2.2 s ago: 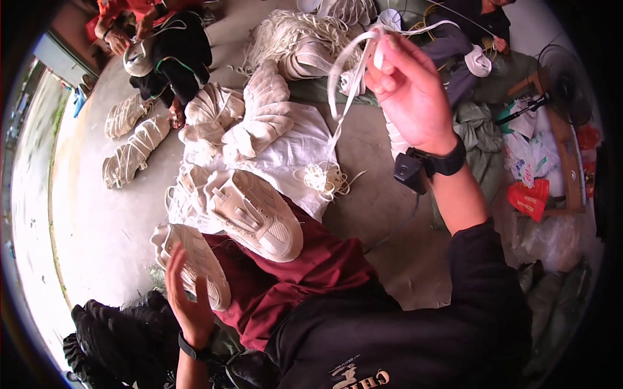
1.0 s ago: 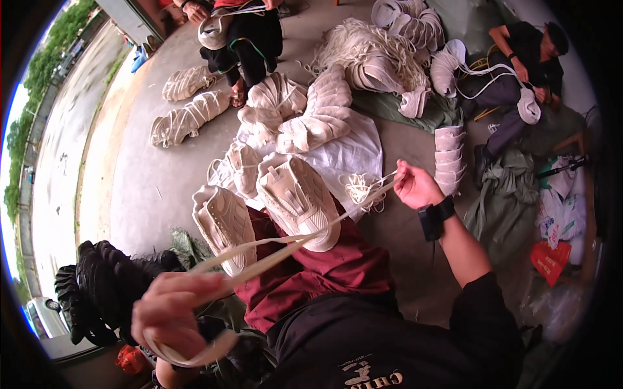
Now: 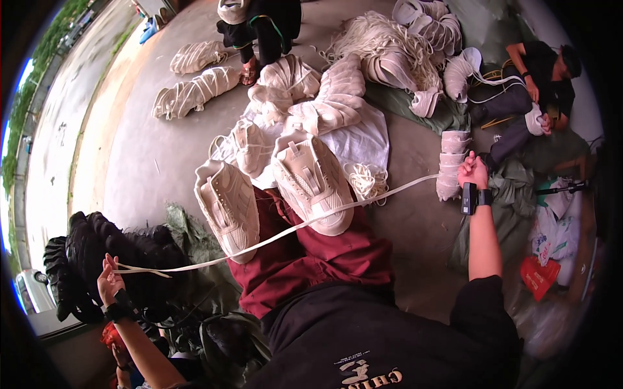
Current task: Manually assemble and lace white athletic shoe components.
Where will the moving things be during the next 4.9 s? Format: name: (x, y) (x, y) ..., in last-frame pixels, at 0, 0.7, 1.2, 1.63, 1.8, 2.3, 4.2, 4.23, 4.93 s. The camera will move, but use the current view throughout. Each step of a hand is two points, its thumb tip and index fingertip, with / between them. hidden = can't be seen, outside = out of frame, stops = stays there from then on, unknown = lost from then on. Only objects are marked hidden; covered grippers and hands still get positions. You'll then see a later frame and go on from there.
flat white shoelace: (290, 230) (240, 254) (212, 262) (206, 266) (197, 270) (193, 270) (188, 273) (191, 272) (201, 270)
white athletic shoe upper: (228, 208) (228, 208) (228, 208) (228, 208) (228, 208) (228, 208) (228, 208) (228, 208) (236, 217)
left hand: (110, 263)/(109, 254) (247, 299)/(259, 292) (208, 323)/(209, 305) (211, 327)/(212, 305) (203, 304)/(195, 280) (203, 280)/(211, 279) (155, 252)/(157, 245) (157, 250)/(159, 244) (180, 204)/(180, 202)
right hand: (478, 152)/(473, 151) (268, 253)/(256, 274) (260, 206)/(253, 214) (227, 236)/(225, 240) (212, 270)/(211, 268) (202, 266)/(204, 264) (205, 262)/(207, 263) (205, 258)/(208, 259) (196, 243)/(197, 241)

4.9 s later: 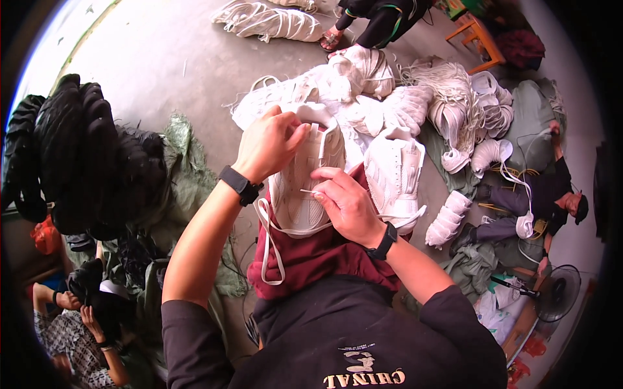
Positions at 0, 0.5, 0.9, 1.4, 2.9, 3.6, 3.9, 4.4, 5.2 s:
flat white shoelace: (300, 232) (304, 229) (302, 231) (317, 228) (340, 222) (334, 224) (338, 220) (353, 196) (408, 184)
white athletic shoe upper: (305, 173) (304, 170) (300, 171) (304, 171) (310, 170) (306, 166) (309, 166) (318, 160) (300, 191)
left hand: (306, 126)/(297, 123) (295, 118)/(284, 128) (306, 113)/(302, 111) (319, 116)/(323, 114) (350, 119)/(329, 111) (304, 99)/(313, 95) (337, 98)/(325, 103) (355, 98)/(346, 102) (330, 126)/(315, 132)
right hand: (321, 193)/(323, 191) (328, 187)/(330, 184) (326, 191)/(328, 187) (338, 184)/(341, 179) (352, 186)/(356, 181) (353, 184)/(354, 183) (354, 182)/(357, 179) (365, 190)/(367, 185) (418, 146)/(408, 152)

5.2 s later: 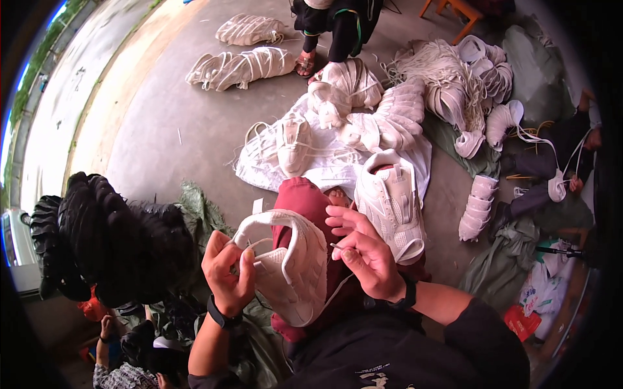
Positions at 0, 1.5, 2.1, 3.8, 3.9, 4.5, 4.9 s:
flat white shoelace: (339, 289) (299, 300) (298, 298) (270, 319) (270, 320) (272, 321) (277, 320)
white athletic shoe upper: (288, 265) (316, 256) (316, 254) (297, 276) (296, 277) (298, 278) (302, 276)
left hand: (257, 252)/(248, 259) (297, 169)/(295, 171) (295, 165)/(295, 167) (218, 213)/(222, 211) (218, 214)/(222, 212) (218, 215)/(225, 217) (280, 181)/(277, 188)
right hand: (347, 249)/(342, 251) (356, 215)/(351, 230) (355, 213)/(351, 229) (336, 231)/(330, 246) (335, 232)/(330, 247) (337, 234)/(331, 248) (342, 232)/(336, 246)

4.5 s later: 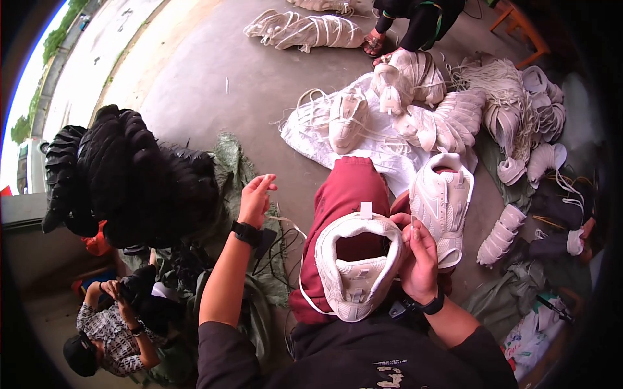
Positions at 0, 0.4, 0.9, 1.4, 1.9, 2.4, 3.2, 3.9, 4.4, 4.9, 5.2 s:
flat white shoelace: (313, 306) (327, 309) (340, 308) (368, 301) (368, 318) (373, 335) (380, 342) (363, 340) (367, 340) (380, 335) (386, 335)
white athletic shoe upper: (358, 265) (358, 264) (364, 264) (369, 259) (369, 264) (362, 212) (364, 220) (359, 218) stops
left hand: (269, 174)/(276, 178) (364, 155)/(355, 161) (367, 148)/(359, 152) (394, 226)/(383, 220) (394, 286)/(387, 276) (386, 193)/(378, 177) (359, 191)/(358, 168) (324, 269)/(334, 247) (351, 294)/(349, 255) (354, 311)/(372, 291) (374, 310)/(376, 303)
right hand: (419, 228)/(408, 240) (423, 227)/(413, 239) (429, 219)/(417, 228) (435, 214)/(423, 222) (438, 223)/(425, 230) (446, 241)/(432, 245) (421, 260)/(411, 256) (390, 278)/(381, 277) (379, 296)/(367, 293) (395, 298)/(389, 296) (395, 308)/(392, 305)

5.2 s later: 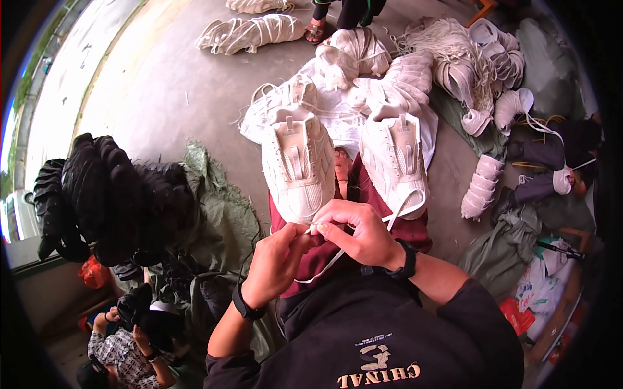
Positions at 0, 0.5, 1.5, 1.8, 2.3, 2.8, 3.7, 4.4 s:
flat white shoelace: (329, 265) (331, 262) (324, 265) (321, 261) (316, 264) (310, 264) (319, 255) (328, 249)
left hand: (310, 238)/(312, 231) (292, 232)/(307, 233) (263, 177)/(272, 179) (282, 170)/(276, 168) (284, 174)/(272, 171) (282, 184)/(282, 175) (282, 174)/(277, 171) (288, 169)/(286, 167)
right hand: (324, 226)/(322, 226) (327, 218)/(319, 224) (324, 176)/(326, 181) (314, 171)/(322, 177) (297, 173)/(308, 179) (307, 178)/(321, 181) (314, 171)/(324, 174) (317, 171)/(330, 174)

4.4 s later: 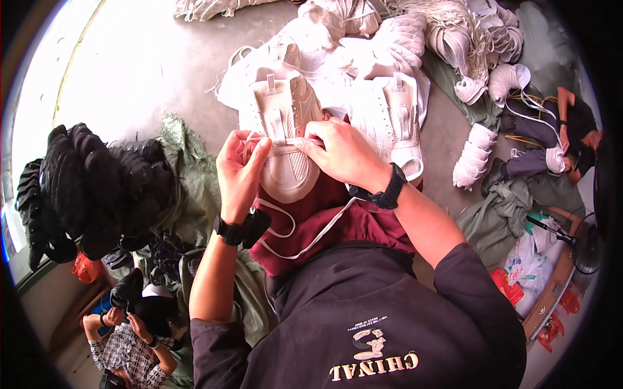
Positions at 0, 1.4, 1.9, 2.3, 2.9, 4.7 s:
flat white shoelace: (319, 236) (262, 155) (271, 156) (271, 157) (244, 169) (139, 211)
white athletic shoe upper: (283, 134) (321, 133) (346, 137) (356, 139) (351, 140) (318, 182)
left hand: (265, 139)/(264, 136) (72, 264)/(69, 258) (66, 285)/(62, 275) (53, 298)/(54, 290) (43, 311)/(44, 305) unknown
right hand: (303, 140)/(319, 143) (357, 152)/(356, 157) (377, 164)/(370, 171) (377, 158)/(368, 161) (361, 143)/(362, 165) (293, 175)/(289, 167)

